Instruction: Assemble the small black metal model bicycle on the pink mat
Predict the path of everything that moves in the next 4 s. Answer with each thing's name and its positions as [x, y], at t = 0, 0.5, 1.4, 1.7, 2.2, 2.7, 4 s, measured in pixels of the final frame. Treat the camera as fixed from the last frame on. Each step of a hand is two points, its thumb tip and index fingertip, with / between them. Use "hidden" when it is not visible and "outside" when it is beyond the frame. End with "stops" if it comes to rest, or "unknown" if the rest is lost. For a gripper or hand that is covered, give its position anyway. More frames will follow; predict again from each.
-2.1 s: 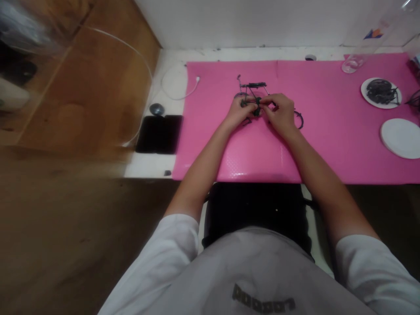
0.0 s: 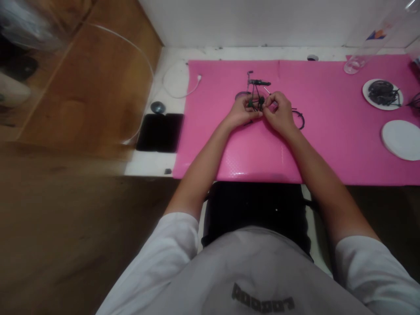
small black-handled screwdriver: [268, 92] [276, 87] [264, 109] [261, 115] stops
left hand: [264, 116]/[264, 97] [263, 106]/[261, 91] [265, 99]/[265, 96] stops
right hand: [259, 101]/[263, 107] [269, 93]/[270, 98] [253, 106]/[255, 103] [254, 104]/[257, 104] stops

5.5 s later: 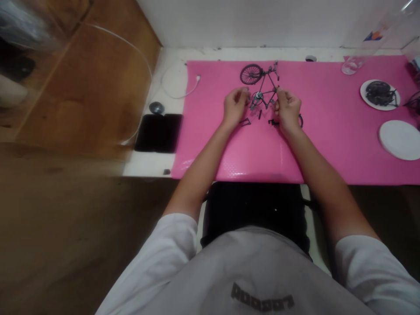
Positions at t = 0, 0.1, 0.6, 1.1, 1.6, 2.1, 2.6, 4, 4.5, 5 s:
small black model bicycle: [264, 88] [265, 89] [265, 90] [265, 92] [264, 92] [264, 90] [264, 92] [246, 85] [244, 85] [250, 87]
right hand: [283, 82]/[273, 95] [286, 82]/[274, 96] [282, 81]/[272, 96] [282, 83]/[270, 98] [274, 81]/[271, 99] [273, 80]/[270, 98] [274, 83]/[267, 93] [286, 83]/[281, 82] [287, 96]/[289, 101] [264, 126]/[268, 120]

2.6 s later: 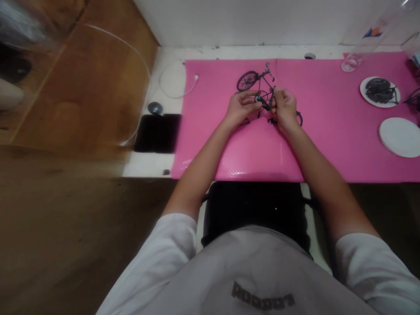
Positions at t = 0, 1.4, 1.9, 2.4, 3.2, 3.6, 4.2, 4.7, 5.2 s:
small black model bicycle: [262, 90] [245, 83] [242, 83] [248, 85] [258, 88] [255, 87] [258, 88] [262, 93] [262, 92]
left hand: [262, 103]/[259, 94] [251, 92]/[246, 84] [258, 91]/[253, 79] unknown
right hand: [273, 81]/[266, 92] [285, 81]/[280, 81] [286, 95]/[289, 99] [263, 125]/[268, 118] [262, 94]/[265, 97] [259, 96]/[262, 97] [257, 99]/[260, 98] [257, 100]/[260, 97] [258, 98]/[263, 100]

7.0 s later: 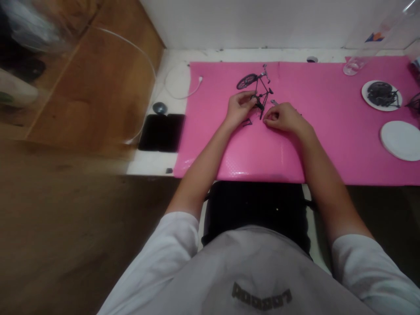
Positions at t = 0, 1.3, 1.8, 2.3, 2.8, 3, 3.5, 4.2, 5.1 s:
small black model bicycle: [259, 89] [260, 92] [264, 96] stops
left hand: [259, 97]/[257, 93] [259, 100]/[258, 96] [264, 107]/[263, 101] [266, 106]/[263, 101] [266, 106]/[263, 100] [267, 105]/[263, 100] [264, 105]/[263, 99] [265, 106]/[263, 99] [267, 101]/[263, 99]
right hand: [264, 124]/[265, 122] [259, 106]/[260, 106] [259, 106]/[260, 105] [259, 105]/[261, 106] [258, 103]/[260, 105] [257, 103]/[259, 104] [263, 101]/[259, 102] [263, 101]/[258, 104] [262, 100]/[262, 101]

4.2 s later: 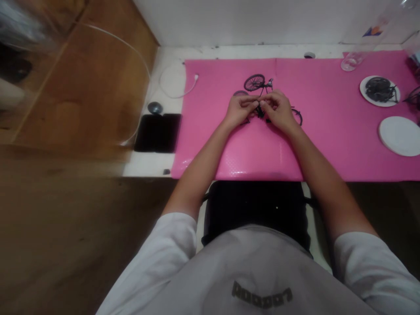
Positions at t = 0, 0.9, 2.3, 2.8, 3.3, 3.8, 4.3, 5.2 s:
small black model bicycle: [261, 93] [260, 92] [250, 83] [256, 88] [256, 88] [256, 89] [254, 88] [258, 88]
left hand: [262, 104]/[260, 97] [264, 99]/[261, 97] [251, 88]/[248, 88] [254, 96]/[253, 93] [254, 96]/[253, 93] [253, 97]/[254, 93] [254, 94]/[252, 92] [254, 96]/[256, 91]
right hand: [261, 99]/[256, 102] [259, 98]/[260, 98] [265, 93]/[262, 98] [267, 88]/[263, 92] [270, 88]/[265, 92] [269, 89]/[264, 92] [262, 94]/[260, 93] [264, 93]/[264, 104]

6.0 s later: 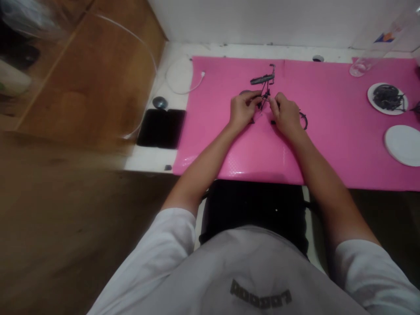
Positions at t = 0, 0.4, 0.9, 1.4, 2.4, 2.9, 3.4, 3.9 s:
small black model bicycle: [264, 88] [263, 86] [271, 94] [264, 88] [264, 88] [265, 88] [264, 88] [260, 81]
small black-handled screwdriver: [270, 101] [270, 101] [271, 101] [272, 100] [272, 101] [271, 101] [271, 101] [273, 93]
left hand: [260, 97]/[263, 92] [259, 95]/[261, 90] [263, 101]/[264, 100] [260, 94]/[262, 92] [260, 95]/[261, 93] [262, 97]/[262, 93] [260, 99]/[262, 93] [260, 89]/[258, 85]
right hand: [268, 96]/[268, 104] [266, 99]/[268, 98] [271, 94]/[270, 100] [268, 96]/[266, 102] [263, 99]/[265, 101] [270, 95]/[268, 110] [266, 98]/[267, 104] [276, 93]/[267, 99]

